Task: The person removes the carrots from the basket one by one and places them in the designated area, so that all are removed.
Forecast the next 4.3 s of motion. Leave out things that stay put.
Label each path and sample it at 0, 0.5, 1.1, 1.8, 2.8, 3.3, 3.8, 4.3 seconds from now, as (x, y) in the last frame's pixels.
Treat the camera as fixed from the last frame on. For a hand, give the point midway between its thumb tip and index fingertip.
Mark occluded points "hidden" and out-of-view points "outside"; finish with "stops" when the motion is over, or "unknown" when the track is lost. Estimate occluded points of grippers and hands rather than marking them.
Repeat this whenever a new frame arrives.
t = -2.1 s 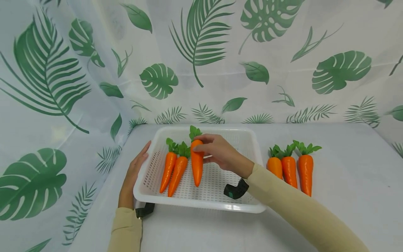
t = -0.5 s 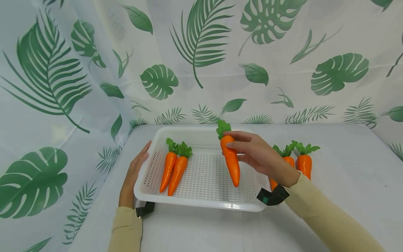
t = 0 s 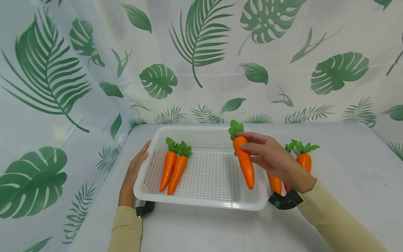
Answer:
orange toy carrot: (244, 159) (260, 161) (281, 162) (315, 161) (319, 172) (320, 173) (315, 173) (314, 173)
right hand: (245, 140) (259, 141) (277, 144) (311, 138) unknown

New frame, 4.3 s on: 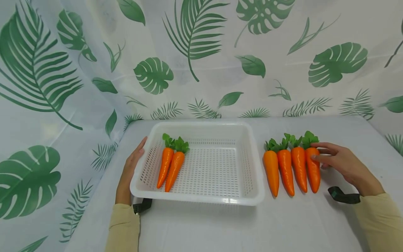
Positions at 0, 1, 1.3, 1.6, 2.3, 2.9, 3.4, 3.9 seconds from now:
right hand: (318, 150) (328, 144) (334, 139) (340, 131) (314, 119) (283, 114) (257, 108) (233, 110)

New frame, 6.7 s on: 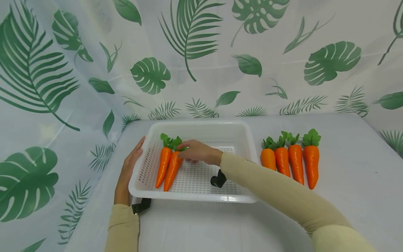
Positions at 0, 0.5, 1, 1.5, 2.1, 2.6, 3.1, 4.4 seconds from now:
orange toy carrot: (173, 168) (173, 168) (173, 168) (171, 163) (169, 150) (171, 139) (178, 136) (202, 137)
right hand: (183, 154) (180, 155) (181, 151) (181, 145) (181, 135) (185, 124) (188, 122) (210, 122)

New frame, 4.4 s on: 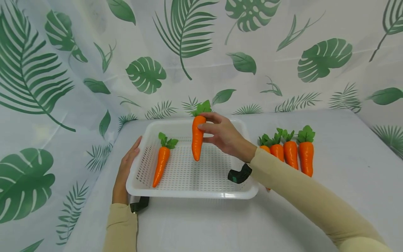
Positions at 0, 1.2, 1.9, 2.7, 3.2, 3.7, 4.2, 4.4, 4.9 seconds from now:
orange toy carrot: (198, 135) (237, 139) (261, 145) (297, 146) (322, 154) (334, 158) (325, 162) stops
right hand: (206, 120) (242, 121) (265, 127) (302, 132) (322, 139) (332, 145) (330, 149) (329, 149) (326, 149)

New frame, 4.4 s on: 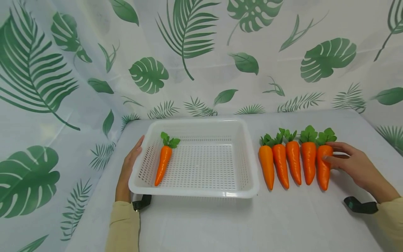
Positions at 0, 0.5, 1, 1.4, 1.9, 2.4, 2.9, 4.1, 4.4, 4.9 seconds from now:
orange toy carrot: (324, 165) (321, 165) (320, 165) (313, 163) stops
right hand: (332, 149) (328, 150) (328, 150) (336, 144) (341, 129) (306, 117) (273, 112) (217, 109) (206, 114) (191, 126)

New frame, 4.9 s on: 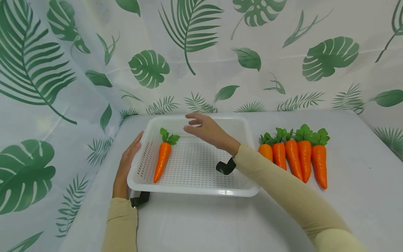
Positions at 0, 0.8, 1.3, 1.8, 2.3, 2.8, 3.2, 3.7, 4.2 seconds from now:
right hand: (192, 123) (184, 135) (176, 144) (170, 146) (167, 147) (164, 149) (164, 150) (165, 148) (167, 142)

